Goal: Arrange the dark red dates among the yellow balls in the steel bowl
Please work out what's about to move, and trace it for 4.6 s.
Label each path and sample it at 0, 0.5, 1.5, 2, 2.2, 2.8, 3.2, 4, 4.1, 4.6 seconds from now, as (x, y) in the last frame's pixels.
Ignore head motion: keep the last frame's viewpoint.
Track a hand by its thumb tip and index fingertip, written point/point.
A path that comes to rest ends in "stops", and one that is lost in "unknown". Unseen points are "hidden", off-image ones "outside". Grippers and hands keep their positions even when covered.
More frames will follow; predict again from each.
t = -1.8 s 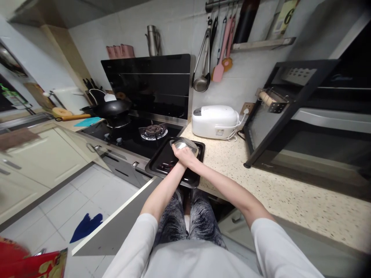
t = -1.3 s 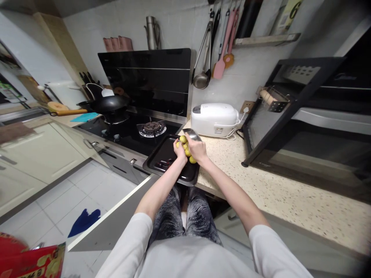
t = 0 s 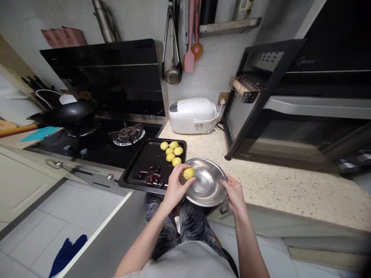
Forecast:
yellow ball: (188, 173) (200, 183) (207, 174) stops
yellow ball: (177, 161) (177, 161) (177, 161) (178, 162) (178, 161) (172, 164) (193, 169) (198, 172) stops
left hand: (195, 177)/(192, 170) (200, 187)/(204, 179) (201, 195)/(207, 189) (176, 167)/(183, 158) (174, 168)/(183, 159) (172, 168)/(174, 158) (192, 174)/(196, 165) (196, 176)/(200, 169) (195, 172)/(200, 165) (170, 163)/(175, 155)
right hand: (219, 178)/(217, 173) (200, 188)/(198, 175) (210, 179)/(204, 170) (213, 178)/(205, 173) (213, 179)/(205, 172) (212, 182)/(204, 170) (210, 181)/(205, 169) (207, 180)/(205, 169) (207, 180)/(204, 168) (208, 179)/(204, 171)

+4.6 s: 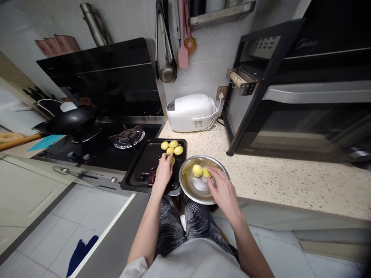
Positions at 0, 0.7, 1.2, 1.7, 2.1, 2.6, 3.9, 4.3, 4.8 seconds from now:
yellow ball: (172, 161) (196, 173) (214, 185) (211, 182) (211, 183) (212, 183) (211, 182) (212, 180) (213, 179)
yellow ball: (179, 150) (179, 150) (179, 150) (179, 150) (179, 152) (179, 156) (194, 179) (195, 179) (193, 178)
left hand: (171, 162)/(175, 154) (196, 178)/(201, 170) (211, 185)/(217, 182) (203, 180)/(211, 176) (179, 155)/(185, 146) (177, 160)/(181, 153) (193, 183)/(194, 176) (191, 183)/(195, 178) (168, 158)/(176, 151)
right hand: (209, 177)/(205, 169) (216, 177)/(209, 172) (221, 179)/(215, 175) (216, 183)/(212, 183) (216, 183)/(213, 183) (218, 183)/(215, 183) (213, 182)/(210, 183) (203, 188)/(198, 188) (201, 191)/(191, 188)

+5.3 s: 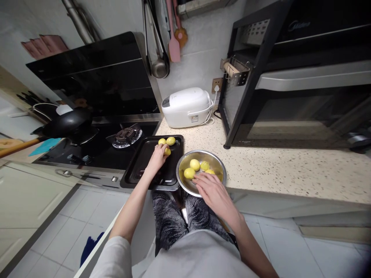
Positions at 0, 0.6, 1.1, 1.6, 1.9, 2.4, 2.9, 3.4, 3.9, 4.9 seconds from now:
yellow ball: (167, 151) (190, 174) (191, 178) (193, 182) stops
yellow ball: (170, 141) (170, 141) (170, 141) (170, 141) (170, 141) (170, 141) (172, 142) (201, 164) (204, 175) (205, 178)
left hand: (166, 155)/(170, 150) (195, 181)/(195, 172) (194, 184)/(200, 173) (195, 187)/(198, 174) (193, 184)/(197, 174) (172, 149)/(174, 140) (171, 146)/(175, 140) (203, 171)/(204, 160) (204, 181)/(210, 171) (195, 183)/(206, 173)
right hand: (198, 185)/(190, 182) (199, 184)/(193, 186) (200, 181)/(195, 180) (200, 181)/(196, 183) (201, 182)/(196, 183) (202, 184)/(197, 185) (203, 185)/(196, 185) (203, 184)/(198, 185) (210, 184)/(205, 190) (206, 183)/(208, 174)

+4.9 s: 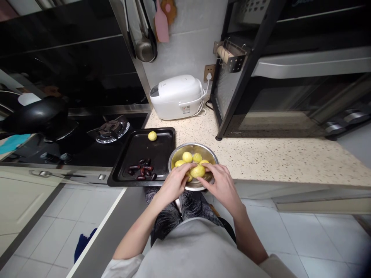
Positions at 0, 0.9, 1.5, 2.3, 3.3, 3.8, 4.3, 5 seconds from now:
yellow ball: (152, 136) (152, 136) (152, 136) (151, 139) (192, 164) stops
left hand: (188, 177)/(199, 166) (187, 177)/(198, 178) (167, 151)/(173, 145) (151, 142)/(152, 134) (193, 166)/(197, 160) (192, 166)/(196, 164) (193, 169)/(199, 161) (155, 168)/(151, 158)
right hand: (199, 176)/(201, 167) (201, 175)/(200, 170) (206, 170)/(204, 169) (208, 172)/(205, 172) (205, 171)/(203, 171) (202, 173)/(200, 172) stops

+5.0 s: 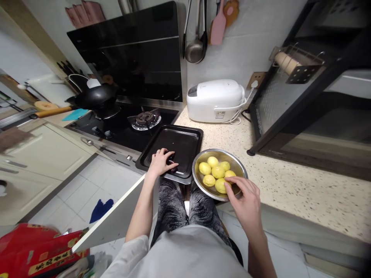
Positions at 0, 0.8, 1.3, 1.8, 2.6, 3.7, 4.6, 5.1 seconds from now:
dark red date: hidden hidden hidden hidden (194, 169) (229, 168) stops
dark red date: hidden hidden hidden hidden hidden (192, 170) (207, 178) (231, 176)
handful of dark red dates: (169, 161) (170, 159) (172, 153) (178, 152) (193, 164) (196, 172) (201, 175) (202, 177)
left hand: (177, 164)/(174, 154) (172, 159)/(174, 158) (176, 154)/(176, 153) (175, 144)/(174, 145) (187, 158)/(188, 158) (197, 172)/(196, 168) (202, 176)/(204, 167) (202, 177)/(200, 167)
right hand: (226, 184)/(225, 182) (226, 183)/(225, 182) (226, 182)/(225, 181) (201, 175)/(198, 174) (196, 173)/(196, 173) (228, 170)/(230, 171) (211, 181)/(210, 180) (232, 178)/(232, 178)

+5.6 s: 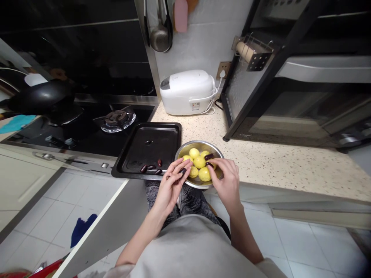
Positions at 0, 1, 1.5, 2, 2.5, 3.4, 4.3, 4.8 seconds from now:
dark red date: (210, 164) (203, 163) (199, 170) (201, 170) (198, 173) stops
dark red date: (183, 171) (172, 181) (179, 181) (182, 180) (185, 175) (187, 166) stops
handful of dark red dates: (181, 174) (172, 182) (177, 181) (178, 182) (177, 184) hidden hidden hidden
few dark red dates: (152, 168) (152, 168) (152, 168) (152, 168) (152, 168) (152, 168) (156, 165) (159, 165)
left hand: (184, 173)/(183, 160) (184, 170)/(186, 169) (180, 185)/(180, 176) (183, 184)/(184, 179) (186, 178)/(188, 173) (188, 169)/(189, 166) (162, 169)/(162, 160) (161, 167)/(165, 163)
right hand: (210, 166)/(207, 163) (206, 167)/(203, 166) (199, 172)/(198, 171) (200, 170)/(199, 167) (198, 173)/(197, 172) (199, 173)/(199, 172) (198, 172)/(199, 172) (202, 171)/(203, 171)

